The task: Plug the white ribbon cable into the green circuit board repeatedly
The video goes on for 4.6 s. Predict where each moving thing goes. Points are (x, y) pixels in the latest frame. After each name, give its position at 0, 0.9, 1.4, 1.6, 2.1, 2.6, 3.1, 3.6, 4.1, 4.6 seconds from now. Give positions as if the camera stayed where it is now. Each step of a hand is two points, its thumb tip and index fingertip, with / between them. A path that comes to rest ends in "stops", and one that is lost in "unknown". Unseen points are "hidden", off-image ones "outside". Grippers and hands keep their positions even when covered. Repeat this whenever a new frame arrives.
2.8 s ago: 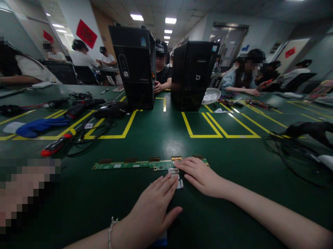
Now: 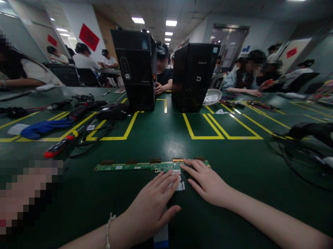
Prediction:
long green circuit board: (152, 166) (153, 163) (153, 165) (152, 167) (153, 172) (154, 180) (222, 183) (267, 173) (279, 168) (288, 164)
white ribbon cable: (164, 199) (164, 199) (162, 196) (162, 200) (161, 201) (162, 202) (202, 193) (234, 172) (248, 165) (259, 159)
left hand: (180, 210)/(183, 181) (179, 222)/(182, 184) (172, 196)/(178, 175) (164, 182)/(170, 173) (112, 211)/(112, 194) stops
right hand: (189, 180)/(180, 166) (190, 180)/(181, 167) (190, 180)/(181, 167) (191, 180)/(180, 168) (187, 201)/(173, 181) (190, 203)/(176, 184) (233, 214)/(218, 187) (261, 198)/(253, 180) unknown

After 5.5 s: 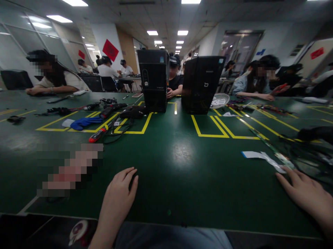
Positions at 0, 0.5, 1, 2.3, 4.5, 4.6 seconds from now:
long green circuit board: (275, 151) (281, 155) (288, 160) (288, 160) hidden hidden
white ribbon cable: (262, 156) hidden hidden (163, 179) stops

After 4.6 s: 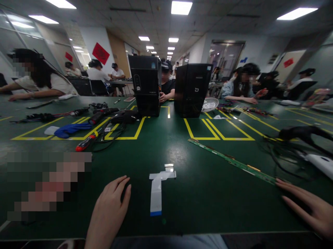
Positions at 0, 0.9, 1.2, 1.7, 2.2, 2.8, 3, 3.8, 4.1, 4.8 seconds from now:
white ribbon cable: (157, 186) (157, 186) (159, 185) (162, 188) (164, 188) (165, 190) (165, 189) (167, 185) stops
left hand: (130, 185)/(129, 178) (138, 188)/(142, 180) (165, 186)/(173, 176) (178, 183)/(182, 178) (178, 189)/(184, 176) (179, 193)/(183, 177) (178, 194)/(184, 177) (179, 193)/(181, 173) (180, 191)/(182, 173) (180, 190)/(181, 173)

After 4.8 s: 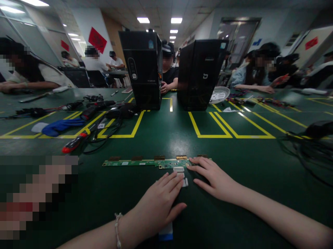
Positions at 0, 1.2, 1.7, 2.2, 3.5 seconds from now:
left hand: (184, 206)/(186, 182) (182, 204)/(186, 178) (187, 206)/(184, 177) (189, 206)/(185, 176) (130, 208)/(132, 191)
right hand: (195, 180)/(187, 168) (195, 182)/(187, 168) (195, 182)/(187, 168) (195, 182)/(187, 168) (191, 194)/(178, 176)

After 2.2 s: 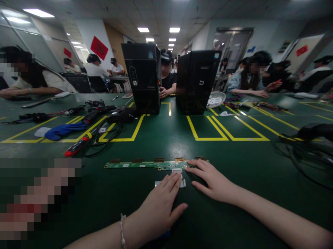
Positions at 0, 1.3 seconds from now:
white ribbon cable: (168, 191) (164, 197)
left hand: (187, 206)/(183, 178) (131, 209)/(132, 192)
right hand: (193, 183)/(185, 170) (189, 194)/(176, 177)

